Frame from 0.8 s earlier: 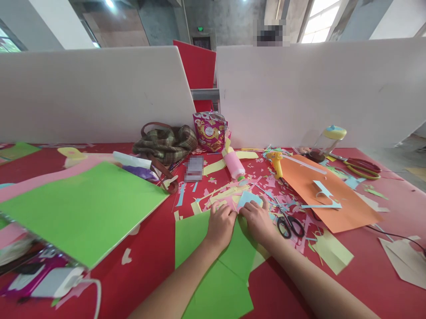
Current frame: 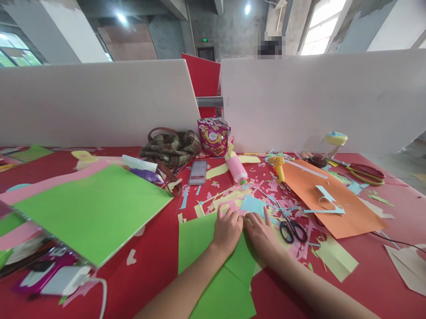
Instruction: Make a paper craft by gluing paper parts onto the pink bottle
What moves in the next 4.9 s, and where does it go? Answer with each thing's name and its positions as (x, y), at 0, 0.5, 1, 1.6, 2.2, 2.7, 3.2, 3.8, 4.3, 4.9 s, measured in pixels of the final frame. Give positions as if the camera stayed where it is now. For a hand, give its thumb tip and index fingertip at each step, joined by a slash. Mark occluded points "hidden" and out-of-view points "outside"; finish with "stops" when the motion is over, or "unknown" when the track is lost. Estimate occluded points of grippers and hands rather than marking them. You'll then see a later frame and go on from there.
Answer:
small green paper sheet (rolled stem): (242, 253) (243, 257) (246, 263) (251, 267) (246, 224) (246, 224) (246, 225) (246, 227) stops
left hand: (239, 217)/(241, 223) (240, 220)/(243, 221) (237, 229)/(243, 222) (246, 238)/(248, 223) (249, 242)/(249, 226) (249, 242)/(250, 227) (248, 242)/(249, 228) (248, 245)/(250, 231) (247, 247)/(250, 232) (244, 247)/(249, 231)
right hand: (251, 227)/(241, 221) (250, 236)/(241, 231) (247, 236)/(240, 229) (247, 240)/(240, 229) (249, 241)/(241, 231) (249, 241)/(241, 231) (253, 241)/(244, 232) (255, 243)/(248, 239) (254, 244)/(249, 240) (253, 242)/(244, 227)

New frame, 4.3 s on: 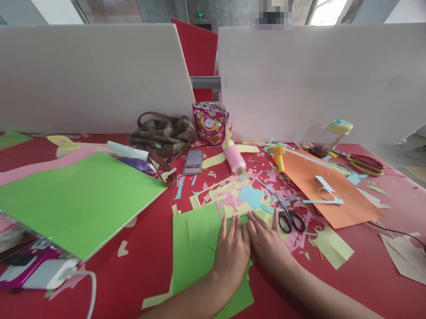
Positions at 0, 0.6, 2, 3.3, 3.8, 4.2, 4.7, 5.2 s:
small green paper sheet (rolled stem): (244, 220) (241, 220) (242, 225) (243, 230) (243, 235) (243, 235) (243, 236) (242, 239)
left hand: (244, 238)/(247, 223) (241, 237)/(246, 222) (247, 246)/(252, 224) (247, 251)/(252, 229) (245, 252)/(249, 231) (244, 255)/(250, 229) (246, 259)/(251, 233) (239, 264)/(247, 239)
right hand: (251, 234)/(246, 230) (249, 232)/(241, 218) (248, 238)/(242, 224) (249, 245)/(238, 231) (251, 247)/(241, 234) (250, 244)/(241, 228) (245, 251)/(241, 232) (252, 255)/(244, 236)

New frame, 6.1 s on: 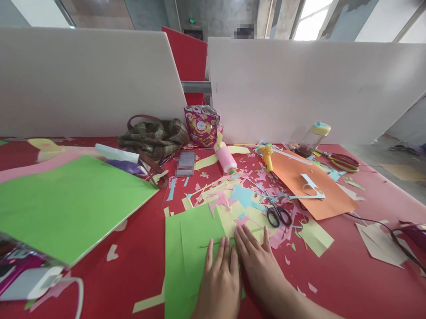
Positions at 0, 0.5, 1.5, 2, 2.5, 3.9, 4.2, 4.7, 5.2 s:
small green paper sheet (rolled stem): (232, 239) (233, 243) (232, 223) (232, 222) (231, 221) (230, 228) (231, 228) stops
left hand: (235, 267)/(237, 247) (232, 271)/(235, 250) (231, 246)/(231, 228) (219, 227)/(229, 222) (214, 224)/(224, 221) (220, 223)/(226, 225) (221, 223)/(225, 228) (217, 231)/(228, 220) (225, 248)/(233, 232)
right hand: (249, 256)/(233, 235) (243, 263)/(235, 243) (245, 219)/(242, 224) (242, 217)/(241, 222) (241, 219)/(236, 220) (245, 224)/(237, 223) (243, 224)/(239, 225) (242, 235)/(235, 220) (240, 242)/(236, 229)

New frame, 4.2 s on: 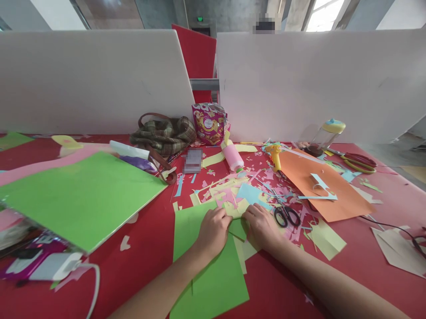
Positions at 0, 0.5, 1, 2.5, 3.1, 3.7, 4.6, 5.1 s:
left hand: (228, 220)/(232, 225) (224, 228)/(234, 218) (232, 245)/(239, 230) (234, 230)/(239, 231) (240, 232)/(243, 234) (242, 228)/(234, 225) (246, 232)/(238, 229) (248, 235)/(240, 231)
right hand: (250, 222)/(245, 223) (248, 233)/(241, 217) (246, 240)/(243, 227) (247, 228)/(241, 230) (248, 227)/(239, 225) (250, 219)/(243, 216) (242, 232)/(245, 238) (244, 220)/(245, 224)

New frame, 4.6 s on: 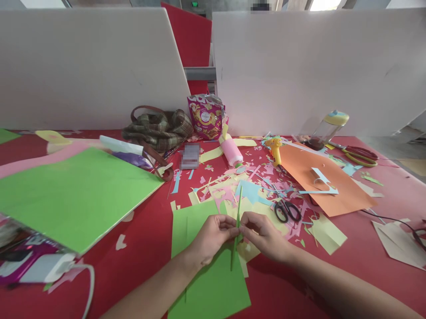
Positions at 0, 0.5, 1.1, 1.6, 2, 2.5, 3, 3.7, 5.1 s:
small green paper sheet (rolled stem): (237, 229) (238, 230) (240, 234) (240, 235) (241, 237) (243, 239) (242, 242) (239, 234) (224, 213)
yellow hot glue gun: (274, 147) (274, 147) (274, 147) (274, 147) (274, 147) (274, 147) (274, 147) (274, 147) (281, 142)
left hand: (246, 229)/(238, 226) (248, 232)/(239, 228) (253, 244)/(243, 235) (251, 243)/(247, 240) (253, 242)/(247, 240) (253, 246)/(245, 245) (255, 247)/(250, 249) (248, 236)/(244, 232) (230, 214)/(222, 211)
right hand: (241, 229)/(245, 235) (244, 217)/(244, 220) (237, 226)/(243, 231) (236, 227)/(249, 231) (242, 220)/(241, 226) (245, 215)/(244, 223) (248, 212)/(248, 223) (237, 228)/(246, 230) (273, 153)/(277, 152)

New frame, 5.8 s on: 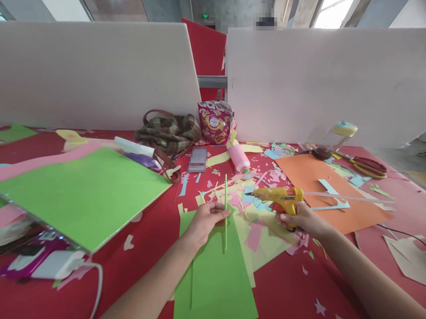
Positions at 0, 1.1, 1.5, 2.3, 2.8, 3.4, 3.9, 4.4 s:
small green paper sheet (rolled stem): (226, 212) (227, 212) (227, 211) (228, 213) (230, 219) (237, 235) (237, 231) (231, 229)
yellow hot glue gun: (280, 197) (271, 210) (270, 210) (293, 180) (288, 174) stops
left hand: (233, 212)/(225, 209) (234, 212)/(227, 209) (234, 211)/(226, 209) (235, 214)/(228, 210) (236, 223)/(231, 220) (238, 245)/(236, 244) (232, 231)/(239, 233) (219, 229)/(230, 233)
right hand: (279, 218)/(278, 221) (269, 225)/(272, 226) (270, 224)/(273, 226) (289, 190)/(296, 194) (287, 184)/(291, 181) (246, 230)/(245, 236) (246, 226)/(244, 231) (242, 226)/(240, 230)

